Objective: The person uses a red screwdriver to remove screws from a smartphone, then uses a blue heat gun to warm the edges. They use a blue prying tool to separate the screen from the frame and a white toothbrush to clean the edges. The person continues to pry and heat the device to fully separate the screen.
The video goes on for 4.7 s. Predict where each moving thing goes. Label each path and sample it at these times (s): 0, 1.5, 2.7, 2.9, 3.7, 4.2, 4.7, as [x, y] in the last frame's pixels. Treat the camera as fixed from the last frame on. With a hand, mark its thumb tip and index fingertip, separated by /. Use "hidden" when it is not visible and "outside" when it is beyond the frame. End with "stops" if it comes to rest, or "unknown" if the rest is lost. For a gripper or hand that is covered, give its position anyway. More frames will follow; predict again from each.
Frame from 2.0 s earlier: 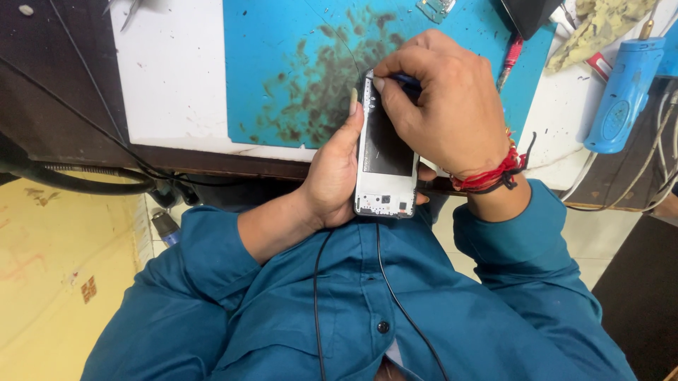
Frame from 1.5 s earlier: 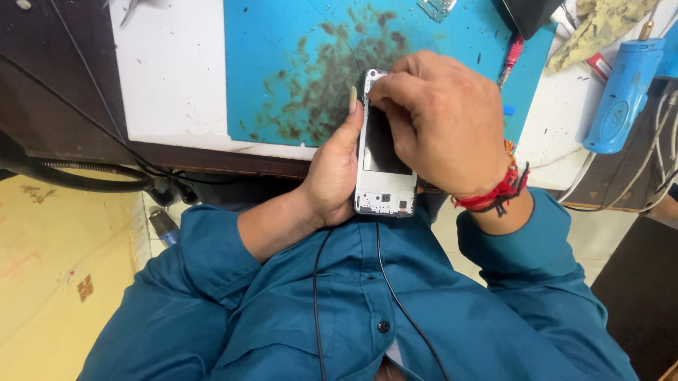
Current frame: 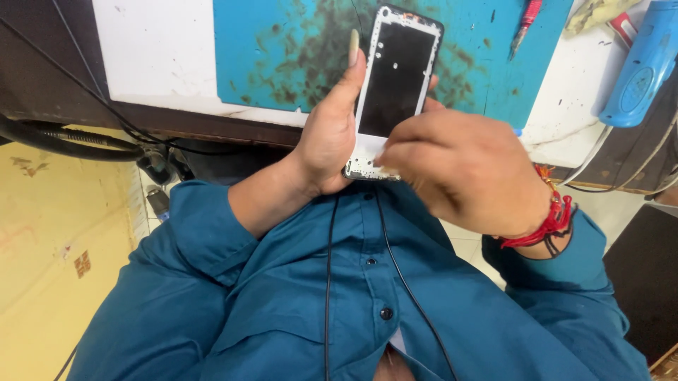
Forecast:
smartphone frame with white and black interior: [394, 93] [284, 62] stops
blue utility knife (prying tool): [477, 143] [446, 31] [448, 31] [445, 34] [447, 46] [445, 64] [442, 70]
left hand: [353, 53]/[427, 72] [333, 104]/outside [332, 100]/outside [332, 101]/outside [336, 101]/[316, 2] [335, 102]/outside [330, 104]/outside
right hand: [406, 168]/[386, 159] [390, 25]/[388, 11] [389, 26]/[388, 4] [388, 31]/[387, 18] [389, 43]/[385, 33] [387, 61]/[384, 51] [385, 69]/[382, 59]

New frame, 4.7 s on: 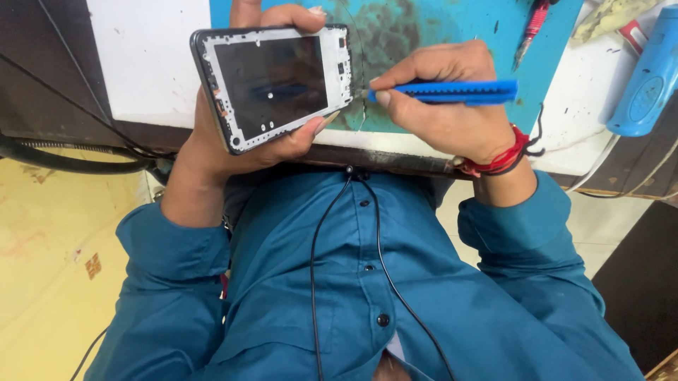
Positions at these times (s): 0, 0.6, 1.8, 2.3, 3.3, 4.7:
smartphone frame with white and black interior: [274, 85] [278, 86] [285, 90] stops
blue utility knife (prying tool): [440, 92] [438, 94] [428, 66] [432, 71] [434, 76] [437, 76]
left hand: [323, 127]/[284, 9] [332, 129]/outside [340, 133]/outside [341, 130]/outside [341, 131]/[294, 11] [338, 131]/outside
right hand: [381, 90]/[377, 80] [380, 95]/[377, 84] [377, 50]/[377, 37] [383, 51]/[381, 40] [384, 58]/[384, 46] [382, 61]/[382, 53]

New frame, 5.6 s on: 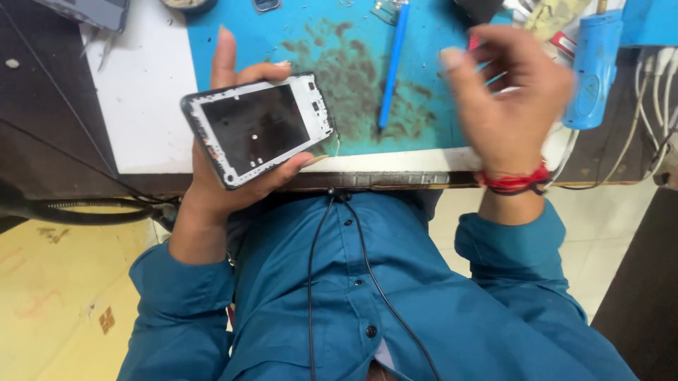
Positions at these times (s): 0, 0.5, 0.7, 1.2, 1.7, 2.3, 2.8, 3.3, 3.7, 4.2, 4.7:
smartphone frame with white and black interior: [257, 127] [221, 79] [254, 67] [293, 74] [297, 82] [295, 80] [284, 75] [284, 75] [286, 75] [287, 77] [291, 75]
light blue electric tool with metal tip: [593, 72] [610, 63] [593, 88] [427, 160] [435, 163] [440, 162] [438, 165] [434, 165] [428, 165] [413, 164] [409, 162]
left hand: [314, 162]/[221, 38] [163, 92]/[244, 27] [173, 46]/[278, 20] [240, 40]/[329, 44] [249, 47]/[328, 51] [245, 47]/[325, 40] [229, 45]/[312, 30] [227, 47]/[313, 28] [227, 47]/[314, 28] [234, 47]/[315, 31] [235, 45]/[316, 37]
right hand: [456, 62]/[479, 42] [584, 77]/[634, 50] [572, 85]/[602, 58] [397, 173]/[409, 140] [412, 171]/[414, 144] [418, 173]/[421, 145] [405, 178]/[418, 145] [400, 179]/[415, 144] [396, 180]/[408, 145] [384, 177]/[391, 142] [381, 174]/[384, 140]

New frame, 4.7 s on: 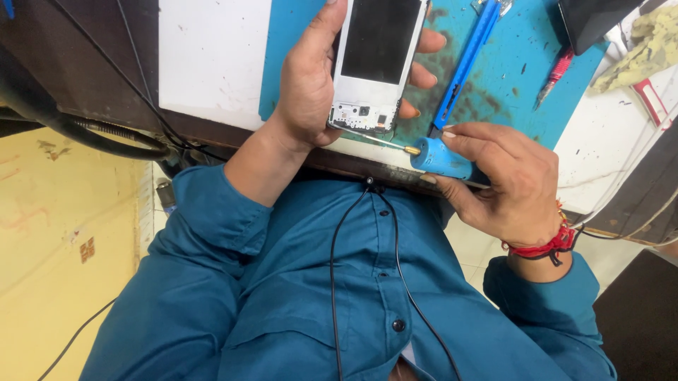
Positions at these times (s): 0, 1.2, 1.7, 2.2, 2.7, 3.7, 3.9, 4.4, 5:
smartphone frame with white and black interior: [377, 48] [373, 42] [361, 33] [309, 21] [307, 23] [350, 36] [342, 31] [368, 33] [371, 36]
light blue electric tool with metal tip: [467, 166] [487, 147] [452, 173] [427, 194] [419, 194] [511, 162] [605, 130] outside outside
white and red toothbrush: [643, 88] [643, 88] [643, 88] [643, 88] [643, 88] [643, 88] [643, 88] [640, 75] [661, 120]
stained yellow cloth: [643, 51] [643, 51] [643, 51] [643, 51] [643, 51] [643, 51] [643, 51] [643, 51] [677, 69]
left hand: outside/[415, 13] outside/[410, 9] [254, 6]/[393, 6] [205, 42]/outside [219, 64]/[344, 6] [309, 99]/[390, 9] [301, 86]/outside [318, 63]/[404, 6] [302, 45]/outside
right hand: [432, 172]/[449, 139] [445, 154]/[464, 120] [419, 179]/[441, 142] [394, 192]/[420, 162] [386, 192]/[406, 161] [410, 169]/[435, 131] [527, 129]/[570, 116] [631, 105]/[650, 81] [651, 133]/outside

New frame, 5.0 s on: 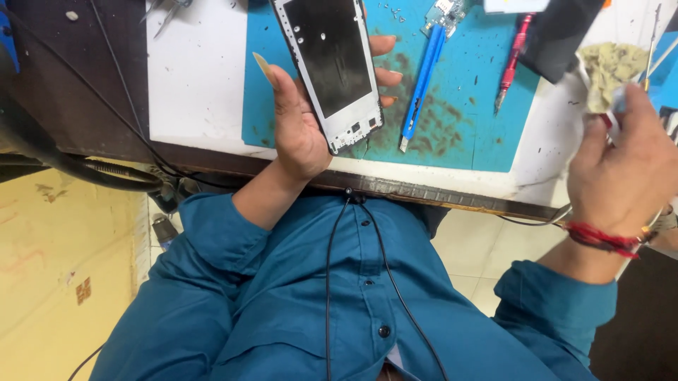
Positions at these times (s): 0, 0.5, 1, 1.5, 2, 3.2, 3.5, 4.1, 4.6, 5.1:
smartphone frame with white and black interior: [328, 64] [332, 64] [339, 68] [310, 61] [303, 59] [301, 60] [314, 61] [285, 66] [294, 63] [330, 58]
white and red toothbrush: [608, 119] [669, 115] [432, 84] [391, 107] [448, 145] [412, 152] [380, 162] [378, 180] [445, 125] [553, 79]
stained yellow cloth: [612, 72] [645, 70] [621, 85] stops
left hand: [266, 76]/[357, 28] [267, 75]/[365, 41] [290, 69]/[370, 44] [274, 70]/[340, 32] [258, 73]/[331, 26] [242, 64]/[326, 30] [246, 76]/[341, 34] [225, 78]/[312, 41] [223, 67]/[311, 29] [345, 116]/[333, 30]
right hand: [604, 131]/[629, 102] [662, 145]/[669, 127] [429, 105]/[431, 84] [396, 129]/[386, 95] [445, 153]/[447, 134] [410, 163]/[402, 146] [383, 171]/[376, 154] [395, 196]/[371, 174] [445, 139]/[442, 124] [417, 116]/[462, 88]

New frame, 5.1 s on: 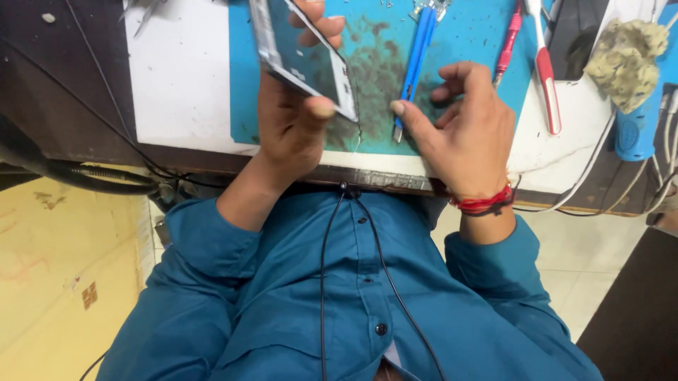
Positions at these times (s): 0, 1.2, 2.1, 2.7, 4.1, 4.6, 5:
smartphone frame with white and black interior: [304, 55] [297, 111] [295, 109] [293, 106] [296, 108] stops
blue utility knife (prying tool): [414, 72] [434, 78] [424, 90] [421, 91] [417, 110] [425, 95] [424, 95]
left hand: [323, 115]/[307, 25] [330, 153]/[309, 60] [334, 151]/[312, 67] [332, 149]/[313, 68] [331, 152]/[307, 75] [332, 153]/[317, 70] [333, 153]/[315, 74]
right hand: [403, 110]/[448, 78] [388, 77]/[389, 55] [379, 83]/[380, 78] [379, 83]/[377, 77] [381, 101]/[372, 89] [378, 84]/[383, 72] [380, 86]/[384, 75]

